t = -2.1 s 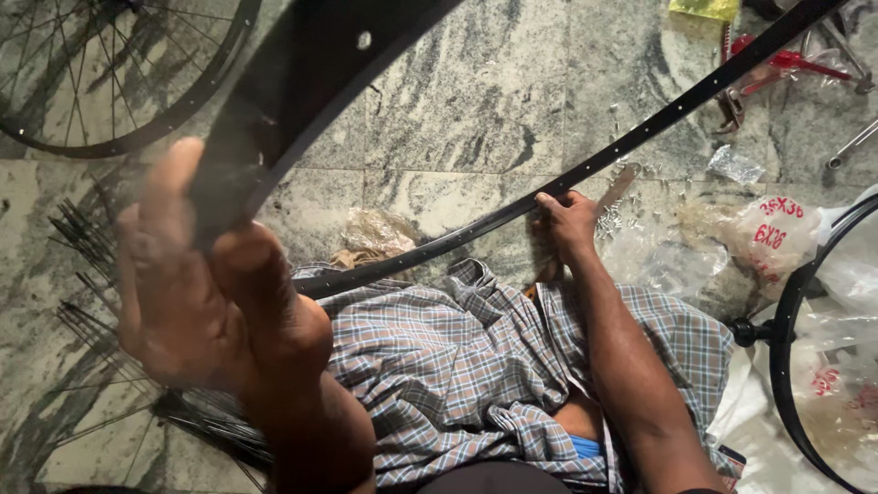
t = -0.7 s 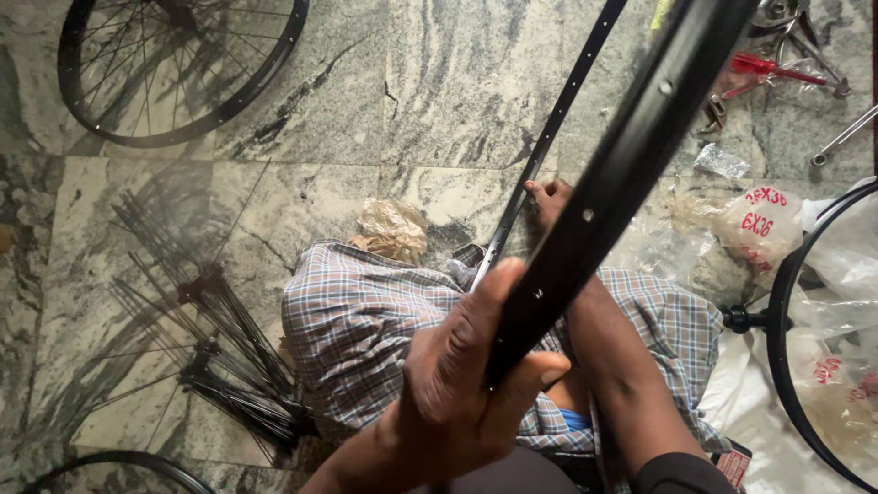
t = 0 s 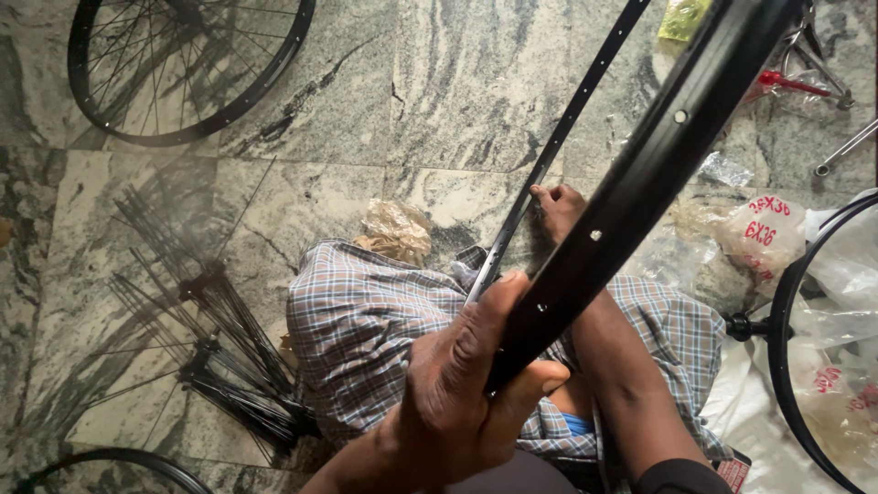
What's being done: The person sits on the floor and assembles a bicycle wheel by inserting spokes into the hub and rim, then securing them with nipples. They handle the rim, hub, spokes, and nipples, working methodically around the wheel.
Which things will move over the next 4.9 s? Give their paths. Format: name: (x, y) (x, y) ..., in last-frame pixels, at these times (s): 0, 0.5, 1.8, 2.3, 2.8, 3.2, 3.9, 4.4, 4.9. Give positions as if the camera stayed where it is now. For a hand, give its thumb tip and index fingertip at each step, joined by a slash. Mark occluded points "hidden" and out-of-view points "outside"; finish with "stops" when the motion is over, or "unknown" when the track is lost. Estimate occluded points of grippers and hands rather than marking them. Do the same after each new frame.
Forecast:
black bicycle rim: (610, 137) (473, 90) (443, 104) (458, 100) (458, 100) (458, 100) (468, 67) (447, 55) (442, 59)
rusty flat blade with orange end: (586, 207) (586, 207) (586, 207) (586, 207) (586, 207) (586, 207) (586, 207) (597, 187) (594, 194)
left hand: (552, 366)/(501, 271) (326, 163)/(313, 134) (319, 152)/(309, 150) (525, 254)/(536, 233) (510, 324)/(498, 323) (507, 420)/(503, 409) (514, 216)/(515, 215) (483, 197)/(486, 195) (479, 198)/(479, 191)
right hand: (535, 190)/(542, 202) (536, 196)/(538, 187) (564, 182)/(584, 174) (584, 191)/(596, 184) (664, 307)/(679, 284) (558, 204)/(563, 194) (600, 201)/(601, 191) (580, 234)/(568, 217) (575, 229)/(576, 219)

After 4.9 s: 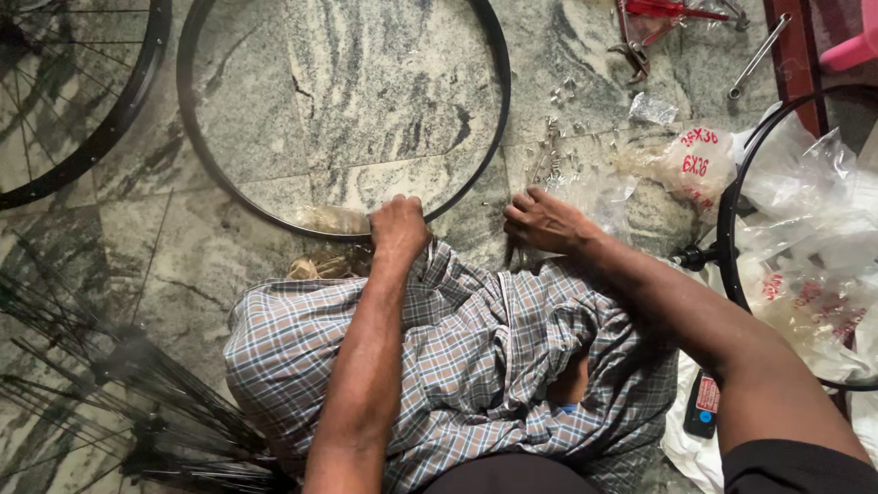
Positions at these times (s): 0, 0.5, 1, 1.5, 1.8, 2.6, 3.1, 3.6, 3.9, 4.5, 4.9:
black bicycle rim: (343, 85) (341, 82) (346, 89) (359, 91) (338, 97) (372, 101) stops
rusty flat blade with orange end: (530, 195) (575, 202) hidden hidden hidden hidden (689, 293) stops
clear empty plastic bag: (593, 206) (593, 206) (588, 238) (663, 350) (706, 416) (695, 377) stops
left hand: (416, 223)/(414, 215) (427, 216)/(427, 206) (453, 227)/(452, 218) (465, 237)/(456, 225) (446, 231)/(441, 219) (450, 233)/(454, 232) (470, 233)/(476, 227) (434, 207)/(429, 195) (247, 259)/(222, 238) (122, 445)/(95, 464) (128, 363)/(89, 392)
right hand: (519, 233)/(517, 222) (530, 251)/(540, 235) (596, 267)/(584, 240) (640, 333)/(627, 317) (692, 337)/(682, 327) (514, 227)/(511, 218) (513, 205)/(512, 201) (467, 195)/(470, 178) (283, 247)/(277, 225) (197, 434)/(182, 422) (212, 423)/(197, 415)

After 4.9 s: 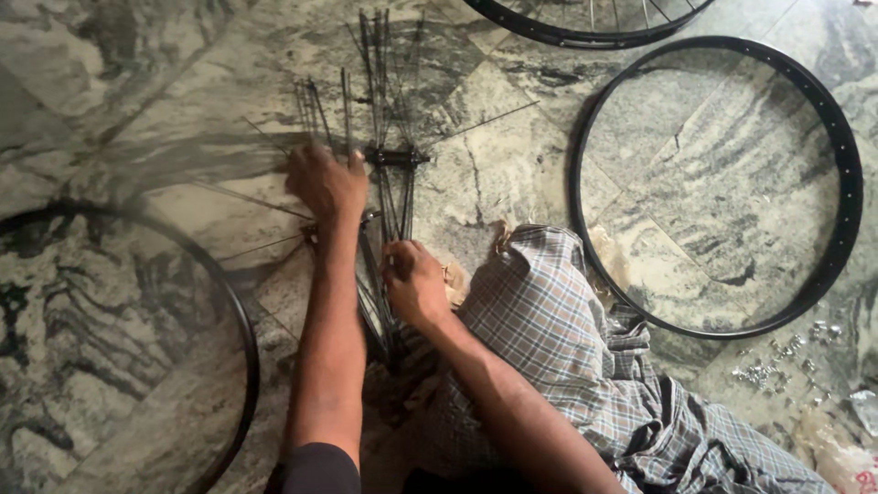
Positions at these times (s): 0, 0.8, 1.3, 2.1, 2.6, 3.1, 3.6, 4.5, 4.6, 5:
black hub with loose spokes: (398, 158) (411, 172) (420, 220) outside outside outside outside (710, 257) (701, 253) (720, 248)
left hand: (364, 156)/(320, 143) (427, 152)/(396, 137) (425, 155)/(414, 166) (695, 290)/(678, 262) outside outside outside (658, 209)/(655, 206) (651, 209)/(645, 205) (659, 203)/(653, 202)
right hand: (392, 268)/(389, 251) (430, 244)/(434, 233) (442, 238)/(451, 228) (712, 450)/(702, 414) outside outside outside/(818, 439) (713, 322)/(721, 314) (714, 315)/(723, 307) (720, 283)/(762, 275)

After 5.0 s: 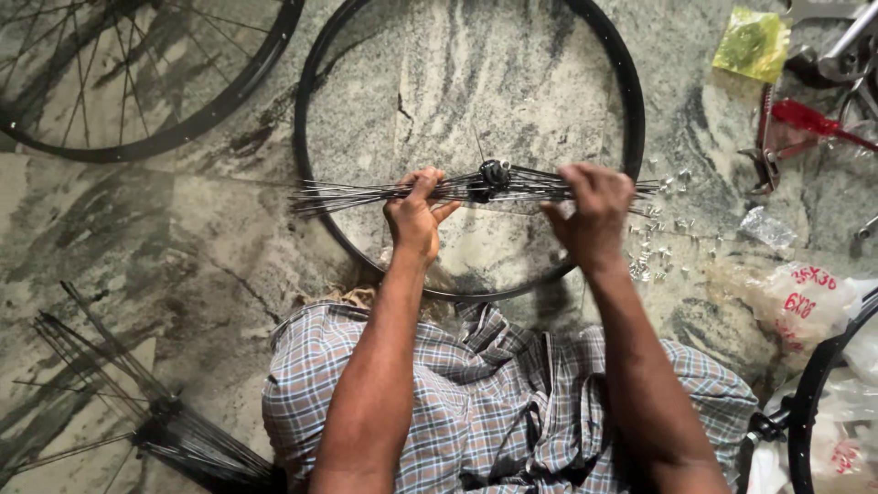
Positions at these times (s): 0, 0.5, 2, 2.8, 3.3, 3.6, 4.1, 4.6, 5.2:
black hub with loose spokes: (490, 180) (484, 177) (478, 170) (474, 167) (477, 170) (477, 170) (481, 171) (477, 174) (483, 133)
left hand: (428, 168)/(427, 169) (427, 172)/(424, 166) (449, 177)/(442, 173) (475, 225)/(456, 210) (486, 229)/(454, 207) (489, 227)/(452, 203) (471, 224)/(464, 214) (497, 239)/(496, 243) (454, 274)/(445, 263)
right hand: (533, 196)/(558, 166) (529, 176)/(528, 175) (510, 257)/(510, 244) (495, 246)/(491, 242) (490, 241)/(479, 242) (496, 248)/(496, 248) (535, 256)/(505, 263) (500, 290)/(503, 288) (504, 246)/(503, 244)

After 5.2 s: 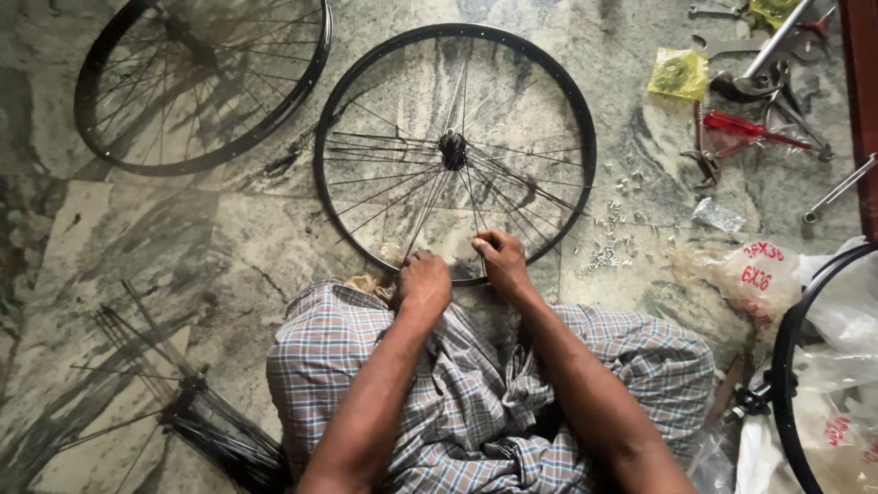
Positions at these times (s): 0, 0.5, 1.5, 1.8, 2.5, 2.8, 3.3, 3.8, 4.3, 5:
black bicycle rim: (456, 155) (456, 155) (456, 155) (462, 157) (460, 177) (459, 178) (460, 192) (444, 204) (441, 208) (438, 210)
black hub with loose spokes: (451, 150) (458, 145) (456, 147) (459, 148) (443, 165) (448, 163) (451, 183) (452, 188) (444, 193) (444, 195)
left hand: (439, 274)/(432, 266) (442, 319)/(435, 311) (515, 438)/(517, 436) (457, 287)/(459, 283) (471, 312)/(471, 315) (468, 310)/(483, 303) (457, 310)/(460, 304) (443, 296)/(445, 278) (453, 322)/(471, 309) (473, 310)/(492, 296)
right hand: (477, 242)/(477, 242) (490, 232)/(490, 231) (485, 236)/(487, 233) (483, 238)/(482, 239) (475, 250)/(477, 254) (482, 249)/(482, 253) (490, 263)/(492, 263) (493, 260)/(495, 258) (492, 262)/(491, 258) (488, 260)/(489, 254)

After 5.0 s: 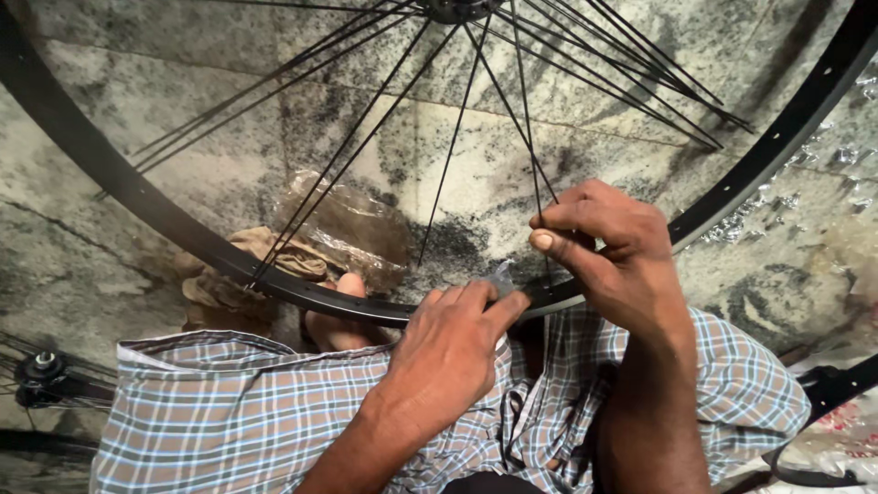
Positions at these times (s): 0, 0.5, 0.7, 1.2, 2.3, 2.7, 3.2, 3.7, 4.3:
black bicycle rim: (432, 21) (454, 19) (447, 6) (428, 9) (434, 18) (413, 15) (480, 36) (495, 34) (527, 25)
black hub with loose spokes: (457, 5) outside outside outside outside outside (517, 45) (535, 14) (568, 7)
left hand: (479, 331)/(521, 299) (503, 334)/(517, 302) (531, 311)/(520, 270) (547, 284)/(531, 281) (556, 287)/(536, 286) (521, 275)/(498, 261) (539, 295)/(516, 289) (547, 280)/(521, 279) (553, 298)/(527, 290)
right hand: (536, 239)/(541, 221) (539, 250)/(545, 228) (531, 244)/(537, 228) (569, 234)/(570, 197) (587, 228)/(576, 211) (693, 256)/(696, 238) (696, 218)/(802, 184) (719, 222)/(719, 208) (868, 261)/outside

